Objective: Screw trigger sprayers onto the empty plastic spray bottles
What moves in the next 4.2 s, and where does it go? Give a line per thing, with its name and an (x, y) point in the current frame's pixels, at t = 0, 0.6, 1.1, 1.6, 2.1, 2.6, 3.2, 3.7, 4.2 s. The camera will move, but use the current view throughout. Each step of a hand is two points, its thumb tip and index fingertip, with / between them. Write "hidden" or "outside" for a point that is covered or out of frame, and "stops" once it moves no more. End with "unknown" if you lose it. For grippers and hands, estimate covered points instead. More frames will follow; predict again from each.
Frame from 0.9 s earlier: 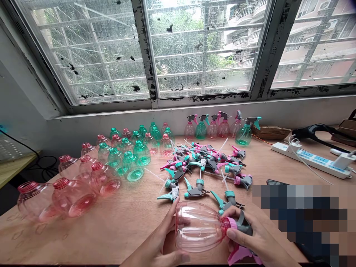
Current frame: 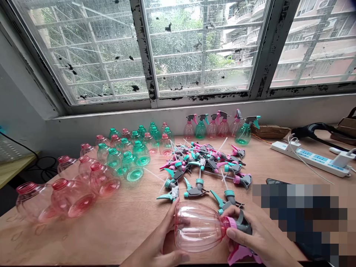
left hand: (187, 258)/(177, 200) (186, 259)/(178, 200) (186, 256)/(178, 198) (186, 255)/(178, 198) (186, 255)/(175, 197) (188, 257)/(177, 198) (187, 258)/(179, 199) (184, 250)/(178, 199) (183, 253)/(177, 201)

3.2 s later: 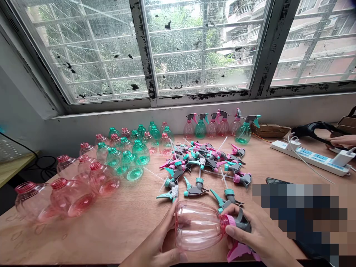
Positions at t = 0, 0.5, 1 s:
left hand: (187, 257)/(179, 199) (184, 249)/(178, 199) (183, 251)/(176, 200)

